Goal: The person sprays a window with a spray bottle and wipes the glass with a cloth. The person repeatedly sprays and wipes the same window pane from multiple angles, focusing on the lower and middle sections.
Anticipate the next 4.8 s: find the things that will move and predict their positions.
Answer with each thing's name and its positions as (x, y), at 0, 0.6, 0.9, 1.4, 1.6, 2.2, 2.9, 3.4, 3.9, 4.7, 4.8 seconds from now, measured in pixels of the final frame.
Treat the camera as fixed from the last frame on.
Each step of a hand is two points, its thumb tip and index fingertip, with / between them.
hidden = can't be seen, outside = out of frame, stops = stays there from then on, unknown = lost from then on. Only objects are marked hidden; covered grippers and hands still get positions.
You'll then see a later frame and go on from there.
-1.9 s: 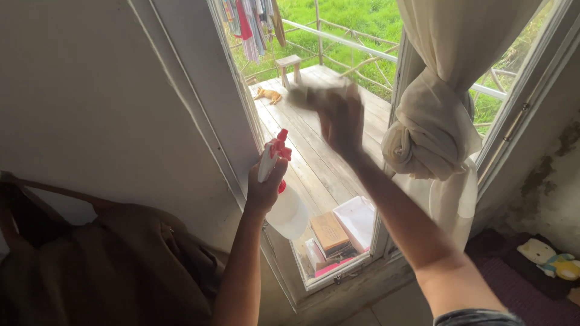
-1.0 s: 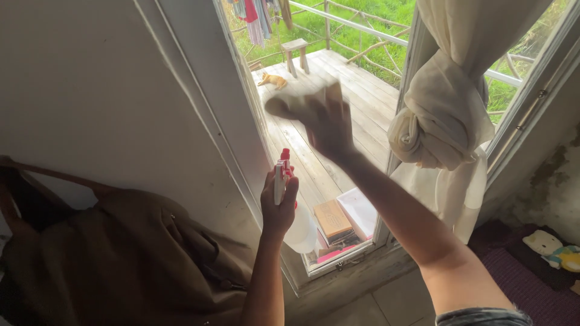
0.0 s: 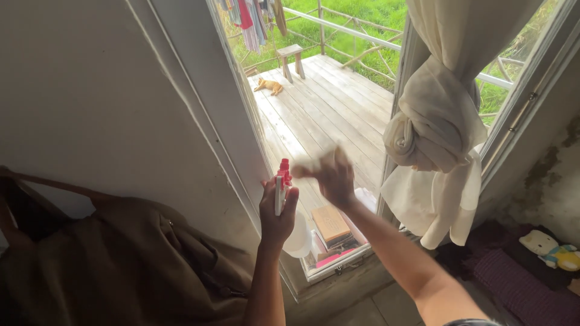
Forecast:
pale yellow cloth: (317, 164) (357, 14) (334, 150) (357, 32) (336, 80) (350, 52) (324, 175) (294, 96) (323, 194) outside outside
left hand: (297, 189)/(293, 183) (298, 187)/(298, 185) (300, 187)/(298, 179) (304, 186)/(299, 180) (304, 187)/(300, 182) (296, 187)/(291, 186) (290, 186)/(289, 178) (289, 187)/(289, 178) (289, 194)/(285, 182) (283, 193)/(288, 186) (283, 195)/(287, 186)
right hand: (316, 165)/(310, 162) (358, 29)/(365, 7) (335, 156)/(335, 152) (352, 51)/(356, 40) (338, 94)/(340, 84) (349, 80)/(353, 65) (330, 172)/(322, 164) (297, 99)/(289, 90) (331, 191)/(324, 201) outside (274, 17)/outside

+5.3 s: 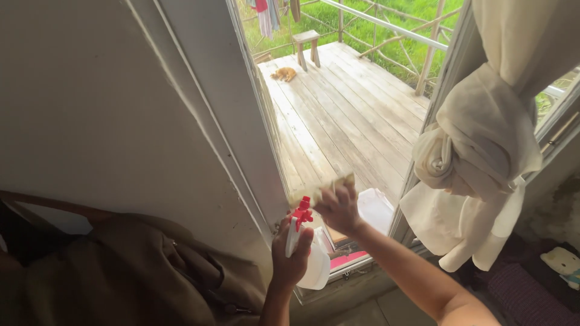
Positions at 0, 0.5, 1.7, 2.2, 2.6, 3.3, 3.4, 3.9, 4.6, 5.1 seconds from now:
white spray bottle with red nozzle: (308, 248) (311, 250) (341, 239) (338, 241) (339, 238) (315, 237) (314, 236) (306, 238) (306, 237) (310, 236)
pale yellow cloth: (326, 190) (353, 244) (395, 91) (369, 199) (381, 76) (363, 147) (371, 81) (340, 196) (339, 180) (369, 74)
left hand: (308, 229)/(310, 219) (311, 234)/(312, 225) (353, 217)/(350, 219) (348, 218)/(344, 219) (342, 212)/(343, 212) (323, 218)/(314, 212) (321, 217)/(313, 211) (315, 221)/(308, 218) (318, 221)/(312, 222) (320, 219)/(310, 215)
right hand: (321, 197)/(316, 196) (339, 254)/(328, 254) (384, 109)/(383, 101) (373, 203)/(365, 201) (374, 93)/(379, 76) (361, 153)/(356, 158) (354, 105)/(356, 95) (338, 198)/(337, 198) (332, 186)/(331, 187) (369, 83)/(375, 75)

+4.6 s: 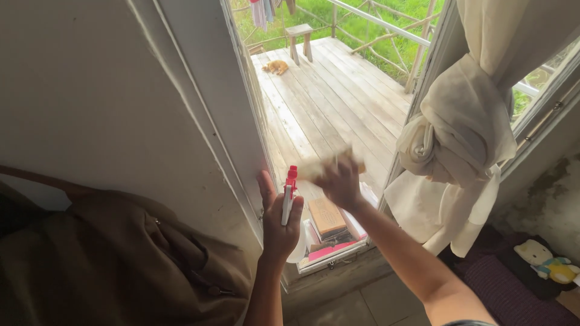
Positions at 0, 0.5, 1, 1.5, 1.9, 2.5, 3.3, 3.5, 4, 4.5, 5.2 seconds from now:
white spray bottle with red nozzle: (292, 217) (295, 216) (293, 220) (291, 220) (293, 221) (292, 217) (292, 219) (292, 220) (288, 222) (290, 226) (300, 243)
pale yellow cloth: (326, 166) (357, 57) (325, 187) (298, 76) (332, 192) (402, 107) (341, 81) (324, 74) (339, 127) (316, 196) (346, 119)
left hand: (304, 202)/(297, 204) (305, 200)/(297, 197) (302, 206)/(297, 195) (297, 205)/(296, 209) (297, 206)/(297, 193) (297, 204)/(298, 197) (298, 203)/(298, 204) (295, 204)/(292, 219) (295, 207)/(293, 199) (292, 213)/(268, 183) (302, 227)/(307, 225)
right hand: (319, 172)/(318, 173) (357, 66)/(362, 58) (326, 186)/(319, 188) (281, 76)/(264, 67) (319, 203)/(326, 192) (398, 107)/(401, 98) unknown

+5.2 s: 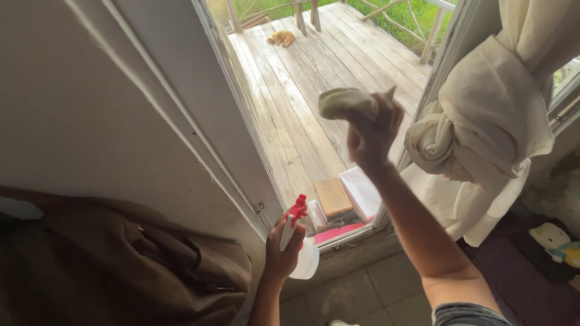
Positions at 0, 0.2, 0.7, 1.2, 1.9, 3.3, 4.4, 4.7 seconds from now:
white spray bottle with red nozzle: (300, 241) (299, 243) (305, 237) (308, 229) (308, 229) (314, 255) (321, 242) (318, 239)
pale yellow cloth: (352, 104) (319, 170) (337, 202) (375, 170) (336, 194) (318, 222) (369, 213) (345, 228)
left hand: (302, 225)/(308, 222) (298, 230)/(304, 215) (307, 225)/(310, 217) (307, 219)/(306, 205) (314, 216)/(314, 209) (314, 251)/(317, 252) (322, 236)/(325, 236) (319, 234)/(323, 234)
right hand: (359, 118)/(351, 110) (320, 179)/(333, 160) (349, 200)/(344, 200) (376, 171)/(371, 163) (345, 189)/(349, 190) (318, 231)/(324, 221) (365, 211)/(369, 206) (354, 223)/(353, 223)

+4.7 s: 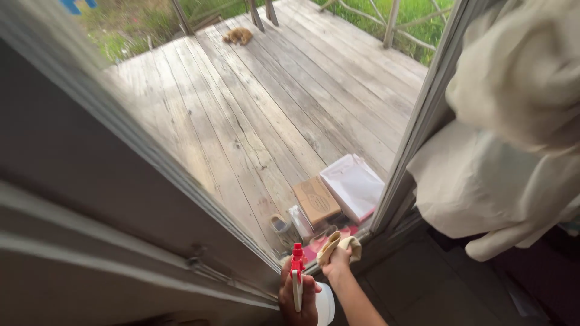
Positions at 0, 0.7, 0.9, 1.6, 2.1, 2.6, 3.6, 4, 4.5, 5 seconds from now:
white spray bottle with red nozzle: (308, 289) outside outside outside outside outside outside outside outside (235, 321)
pale yellow cloth: (339, 247) hidden hidden (304, 202) outside outside (357, 159) outside (327, 218) outside
left hand: (308, 282)/(313, 278) outside/(236, 269) outside/(232, 291) outside outside outside outside outside/(292, 320) outside/(237, 306) (240, 287)/(241, 287)

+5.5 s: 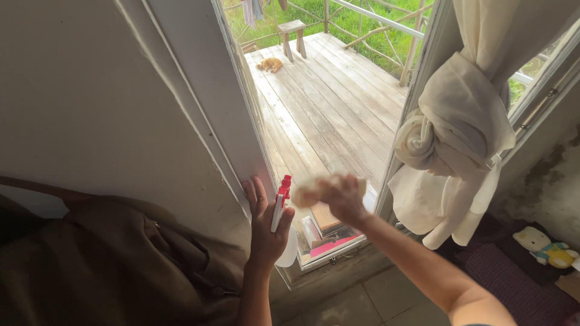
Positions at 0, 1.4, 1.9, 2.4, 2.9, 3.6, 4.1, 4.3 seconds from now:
white spray bottle with red nozzle: (284, 223) (286, 221) (286, 224) (286, 224) (287, 230) (309, 250) (299, 255) (299, 255)
pale yellow cloth: (322, 190) (356, 3) (334, 185) (320, 161) (301, 128) (352, 78) (319, 188) (326, 220)
left hand: (290, 209)/(287, 214) (288, 210)/(289, 195) (290, 211)/(290, 205) (291, 209)/(289, 212) (289, 216)/(290, 215) (310, 225)/(312, 223) (300, 238)/(301, 232) (297, 240)/(298, 235)
right hand: (326, 185)/(310, 184) (365, 2)/outside (344, 188)/(331, 187) outside (304, 133)/(294, 121) (361, 99)/(366, 77) (326, 188)/(309, 187) (324, 223)/(309, 225)

